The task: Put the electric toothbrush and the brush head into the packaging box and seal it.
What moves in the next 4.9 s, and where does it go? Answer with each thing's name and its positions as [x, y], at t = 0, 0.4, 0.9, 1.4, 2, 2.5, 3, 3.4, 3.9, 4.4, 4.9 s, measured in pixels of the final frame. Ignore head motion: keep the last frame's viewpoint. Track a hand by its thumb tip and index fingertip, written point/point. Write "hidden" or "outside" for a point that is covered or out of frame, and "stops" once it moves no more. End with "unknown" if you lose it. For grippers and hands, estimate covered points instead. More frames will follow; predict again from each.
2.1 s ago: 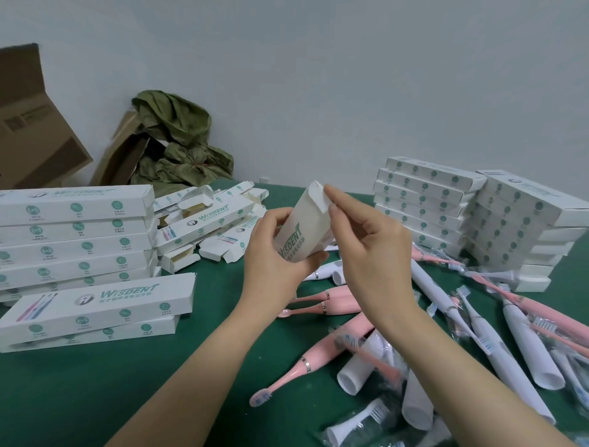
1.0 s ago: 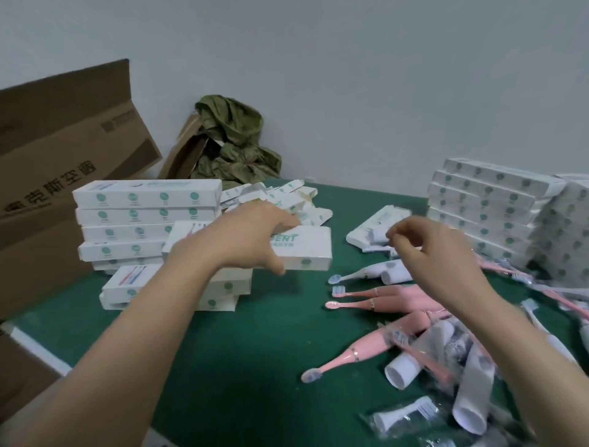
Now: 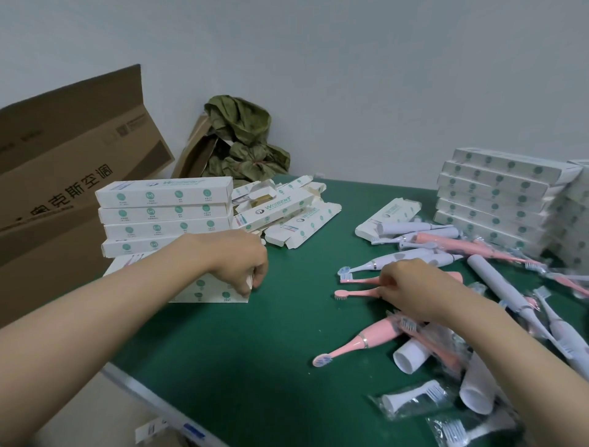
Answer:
white Wisdent toothbrush box: [184, 265] [196, 256] stops
white Wisdent toothbrush box: [294, 221] [305, 213] [330, 232] [378, 197] [375, 180] [419, 184] [399, 203] [374, 211] [366, 216] [381, 198] [372, 220]
left hand: [251, 294]/[256, 286] [324, 237]/[324, 218] [325, 246]/[319, 227] [339, 239]/[334, 191] [382, 199]/[341, 149] [448, 208]/[430, 149] [427, 233]/[409, 164] [407, 224]/[390, 171] [374, 208]/[369, 169] [357, 196]/[330, 167] [393, 237]/[376, 188]
right hand: [375, 283]/[383, 288] [381, 280]/[384, 285] [386, 271]/[382, 276] [395, 206]/[385, 220] [405, 205]/[390, 253] [438, 170]/[429, 135] [422, 177]/[412, 146] [399, 198]/[389, 160] [374, 209]/[376, 174] [436, 194]/[411, 218] [402, 192]/[393, 192]

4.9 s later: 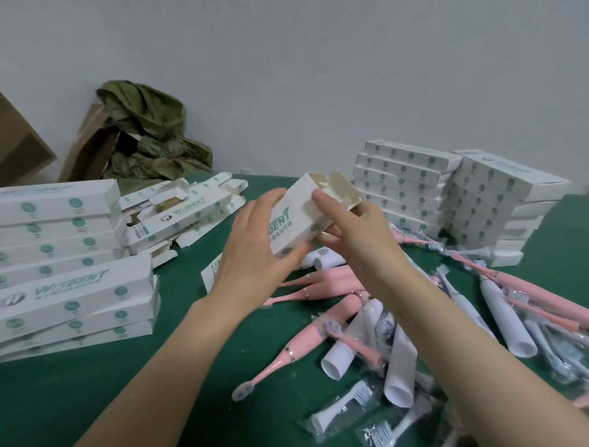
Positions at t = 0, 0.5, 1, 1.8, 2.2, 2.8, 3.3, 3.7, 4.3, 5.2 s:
white Wisdent toothbrush box: [285, 226] [271, 233] [281, 235] [244, 223] [238, 242] [254, 249] [246, 262] [257, 254] stops
white electric toothbrush: [333, 260] [333, 260] [333, 260] [337, 261] [384, 159] [322, 221] hidden hidden hidden hidden
white brush head in clear wrapper: [341, 407] [341, 407] [341, 407] [341, 407] [341, 407] [341, 407] [339, 438] [334, 243] [313, 246] hidden
left hand: [310, 241]/[288, 190] [299, 238]/[310, 213] [317, 240]/[308, 200] [268, 224]/[261, 187] [285, 238]/[276, 201] [311, 237]/[298, 199] [303, 259]/[298, 221] [309, 261]/[296, 215] [310, 256]/[289, 198] [313, 259]/[294, 198]
right hand: [314, 193]/[306, 193] [333, 203]/[317, 215] [329, 204]/[319, 219] [340, 254]/[329, 255] [403, 146]/[408, 136] [324, 198]/[340, 182] [333, 423]/[310, 390] [326, 239]/[308, 233] [315, 243]/[290, 226] [310, 241]/[295, 244]

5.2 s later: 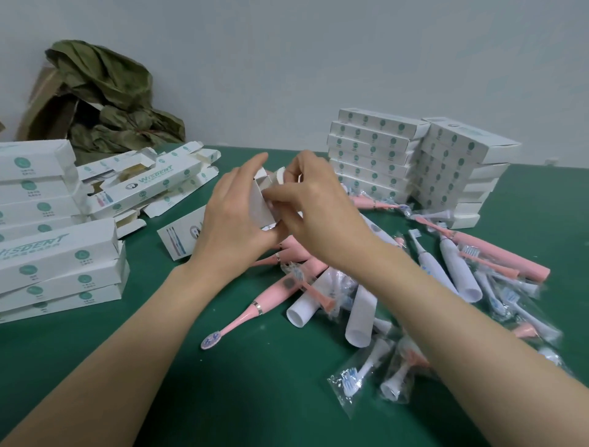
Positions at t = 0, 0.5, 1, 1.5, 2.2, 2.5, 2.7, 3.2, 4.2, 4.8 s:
white Wisdent toothbrush box: [225, 215] [231, 218] [232, 220] [226, 210] [221, 213] [250, 196] [247, 196] [234, 186] [239, 186] outside
white electric toothbrush: hidden [277, 214] hidden hidden hidden [278, 196] [273, 196] hidden hidden hidden
white brush head in clear wrapper: [339, 284] [337, 274] [296, 189] [281, 180] hidden hidden hidden hidden hidden hidden
left hand: [282, 216]/[261, 154] [286, 221]/[266, 163] [291, 227]/[272, 166] [284, 217]/[256, 157] [278, 210]/[256, 151] [305, 215]/[243, 116] [291, 210]/[255, 141] [272, 178]/[252, 159] [276, 201]/[248, 159] [61, 271]/[47, 223]
right hand: [278, 196]/[263, 200] [326, 257]/[345, 262] [286, 191]/[297, 182] [288, 186]/[280, 158] [275, 194]/[264, 207] [292, 166]/[296, 149] [293, 164]/[275, 157] [250, 166]/[236, 146] [296, 166]/[290, 134] [287, 238]/[285, 250]

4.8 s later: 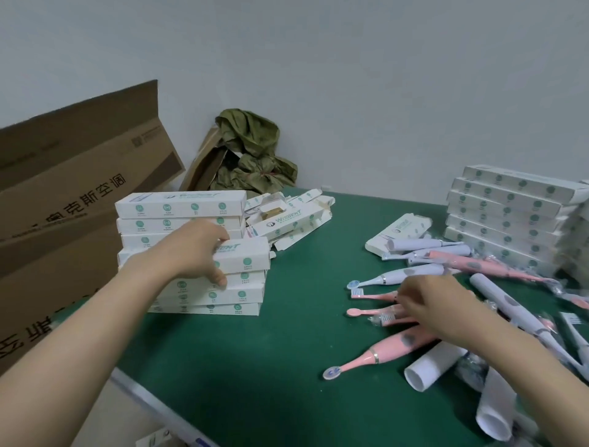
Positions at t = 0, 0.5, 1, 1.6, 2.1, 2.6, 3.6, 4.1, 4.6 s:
white Wisdent toothbrush box: [399, 233] [399, 233] [416, 226] [367, 234] [411, 229] [453, 161] [392, 228] [406, 188] [393, 234]
left hand: [229, 285]/[224, 248] [360, 246]/[356, 221] [398, 260]/[390, 244] [347, 248]/[346, 217] [390, 249]/[402, 188] [465, 201]/[442, 149] [426, 235]/[413, 208] [428, 218]/[388, 175] [331, 201]/[335, 194]
right hand: [405, 293]/[402, 305] [454, 290]/[450, 301] [457, 293]/[449, 297] [453, 287]/[458, 302] [406, 272]/[407, 218] [481, 200]/[465, 158] [419, 233]/[426, 187] [449, 197]/[446, 178] [443, 253]/[423, 262]

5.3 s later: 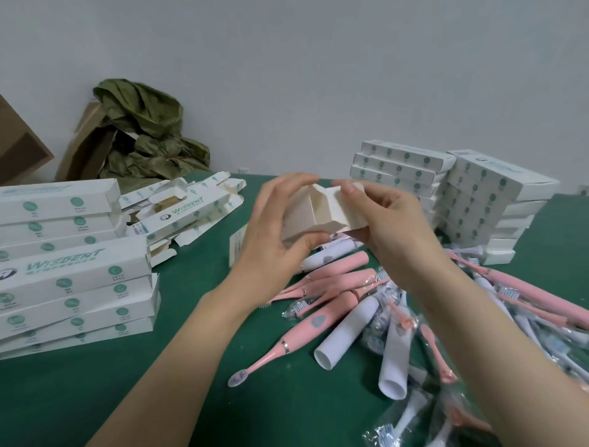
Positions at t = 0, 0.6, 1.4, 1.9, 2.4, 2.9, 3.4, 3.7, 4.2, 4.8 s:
white Wisdent toothbrush box: [294, 219] [305, 225] [230, 229] [230, 237] [224, 254] [249, 230] [223, 205] [218, 201] [242, 225] [243, 243]
white electric toothbrush: [327, 255] [327, 255] [311, 262] [338, 229] [360, 171] [320, 181] [237, 195] [224, 192] [264, 217] hidden
white brush head in clear wrapper: hidden hidden [324, 231] [324, 231] [324, 231] [324, 231] [324, 231] [326, 240] [328, 196] [286, 209]
left hand: [328, 229]/[323, 177] [325, 235]/[322, 202] [278, 219]/[270, 192] [284, 229]/[274, 202] [283, 240]/[276, 208] [298, 223]/[279, 185] [255, 195]/[226, 165] [244, 195]/[225, 166] [280, 221]/[259, 189] [293, 244]/[278, 202]
right hand: [340, 186]/[327, 190] [329, 201]/[311, 204] [323, 244]/[337, 255] [355, 204]/[358, 205] [375, 161]/[391, 143] [324, 181]/[356, 147] [347, 187]/[333, 189] [339, 236]/[320, 230] [322, 190]/[327, 196] [275, 210]/[274, 211]

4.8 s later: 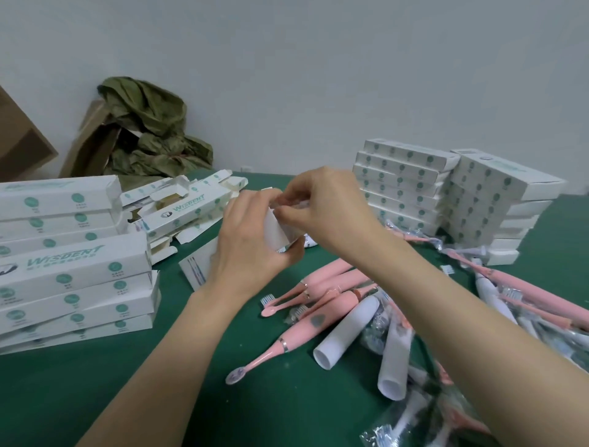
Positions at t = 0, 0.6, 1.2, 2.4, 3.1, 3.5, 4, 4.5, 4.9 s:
white Wisdent toothbrush box: [244, 240] [241, 231] [239, 225] [238, 225] [239, 228] [249, 233] [247, 236] [243, 234] [260, 225]
white electric toothbrush: hidden hidden hidden [266, 219] [269, 221] hidden hidden hidden [285, 226]
white brush head in clear wrapper: [287, 205] [281, 197] [270, 207] hidden hidden hidden hidden hidden hidden
white brush head in clear wrapper: hidden hidden hidden [350, 245] [342, 249] [304, 204] [302, 212] hidden hidden
left hand: [294, 241]/[279, 198] [284, 229]/[254, 182] [280, 215]/[252, 178] [280, 222]/[248, 178] [283, 224]/[253, 182] [295, 242]/[271, 190] [304, 245]/[280, 190] [291, 225]/[278, 182] [313, 251]/[275, 162]
right hand: [276, 206]/[275, 208] [267, 186]/[283, 183] [287, 204]/[259, 197] [340, 238]/[344, 236] [345, 245]/[345, 247] [301, 203]/[307, 208] [297, 209]/[274, 192] [280, 212]/[270, 221] [303, 199]/[292, 221]

